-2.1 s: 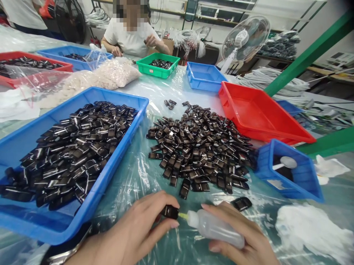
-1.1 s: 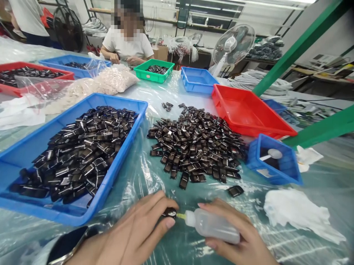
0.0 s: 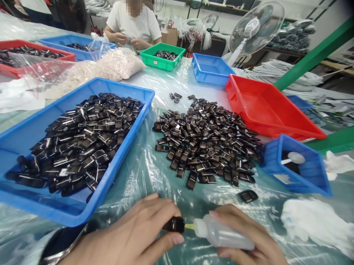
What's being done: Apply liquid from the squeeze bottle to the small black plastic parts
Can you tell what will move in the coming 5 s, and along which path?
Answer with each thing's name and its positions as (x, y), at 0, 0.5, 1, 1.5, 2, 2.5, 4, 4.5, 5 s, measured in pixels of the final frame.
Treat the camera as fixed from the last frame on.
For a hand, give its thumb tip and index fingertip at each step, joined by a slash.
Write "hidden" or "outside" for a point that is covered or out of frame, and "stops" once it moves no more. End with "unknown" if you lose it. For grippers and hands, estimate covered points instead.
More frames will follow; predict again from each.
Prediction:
translucent squeeze bottle with yellow nozzle: (223, 233) (223, 234) (240, 203) (242, 206) (242, 206) (242, 206) (242, 206) (226, 192) (222, 195)
small black plastic part: (175, 225) (174, 220) (171, 198) (171, 211) (171, 226) (178, 235) (130, 169) hidden hidden
left hand: (173, 241)/(182, 221) (178, 231)/(181, 224) (173, 200)/(175, 213) unknown
right hand: (216, 244)/(209, 214) (212, 241)/(209, 212) (230, 205)/(231, 185) (225, 225)/(226, 226) (197, 200)/(189, 200) (204, 236)/(197, 239) (274, 244)/(277, 236) (217, 198)/(219, 188) (215, 199)/(213, 185)

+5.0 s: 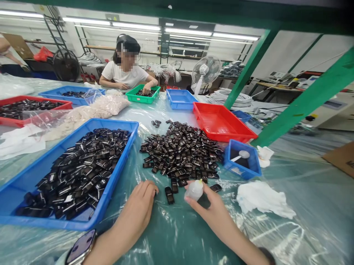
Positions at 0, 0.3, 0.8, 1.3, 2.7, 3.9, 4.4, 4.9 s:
translucent squeeze bottle with yellow nozzle: (194, 191) (184, 214) (195, 209) (197, 211) (194, 215) (196, 210) stops
small black plastic part: (169, 195) (169, 195) (158, 199) (152, 203) (155, 212) (160, 205) stops
left hand: (152, 192)/(159, 196) (157, 196)/(158, 205) (157, 200)/(167, 195) (163, 208)/(165, 198) (168, 223)/(168, 209) (158, 211)/(168, 197) stops
right hand: (188, 194)/(187, 185) (179, 215)/(174, 206) (189, 215)/(188, 199) (192, 216)/(187, 201) (187, 222)/(183, 206) (190, 221)/(186, 201) stops

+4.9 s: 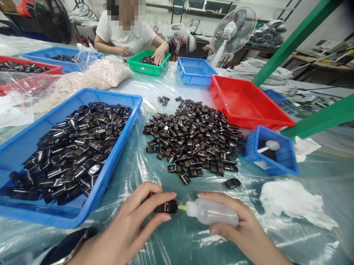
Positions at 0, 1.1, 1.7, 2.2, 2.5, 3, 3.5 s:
translucent squeeze bottle with yellow nozzle: (212, 213) (214, 184) stops
small black plastic part: (166, 207) (149, 179) (152, 184) (157, 188) (160, 199) (163, 212) outside
left hand: (165, 212)/(177, 196) (150, 180)/(156, 175) (153, 186)/(160, 183) (157, 190)/(165, 187) (159, 204)/(170, 193) (161, 213)/(176, 203) (156, 256)/(185, 238)
right hand: (202, 224)/(199, 199) (171, 202)/(157, 193) (167, 194)/(162, 199) (172, 190)/(171, 196) (174, 199)/(173, 202) (176, 211)/(176, 207) outside/(172, 236)

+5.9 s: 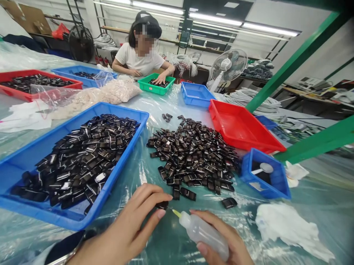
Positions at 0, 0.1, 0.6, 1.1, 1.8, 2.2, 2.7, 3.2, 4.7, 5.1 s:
translucent squeeze bottle with yellow nozzle: hidden (205, 235) (209, 240) (209, 241) (208, 238) (206, 237) (207, 239) (206, 239) hidden hidden
small black plastic part: (162, 205) (163, 207) (165, 222) (165, 226) (162, 221) (162, 221) (161, 226) (161, 225) hidden hidden
left hand: (158, 209)/(174, 200) (159, 210)/(175, 202) (165, 228)/(178, 219) (166, 231)/(179, 221) (166, 229)/(175, 214) (166, 232)/(172, 219) (165, 239)/(171, 226) (165, 238)/(172, 223) unknown

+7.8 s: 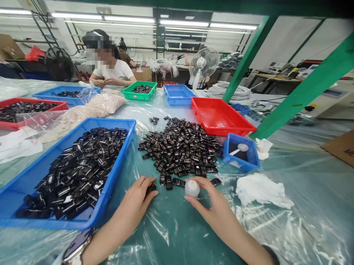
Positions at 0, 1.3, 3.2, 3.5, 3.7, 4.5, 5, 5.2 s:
translucent squeeze bottle with yellow nozzle: (192, 189) (202, 216) (198, 214) (198, 212) (198, 212) (199, 212) (201, 189) (196, 188)
small black plastic part: (151, 188) (156, 205) (158, 215) (159, 211) (160, 209) (159, 210) (141, 183) (142, 183)
left hand: (156, 188)/(158, 181) (156, 209)/(166, 196) (163, 220)/(168, 203) unknown
right hand: (188, 193)/(188, 180) (199, 222)/(196, 203) (195, 220)/(192, 205) (195, 219)/(192, 204) (197, 219)/(193, 203) (196, 218)/(193, 202) (198, 195)/(193, 180) (194, 193)/(196, 177)

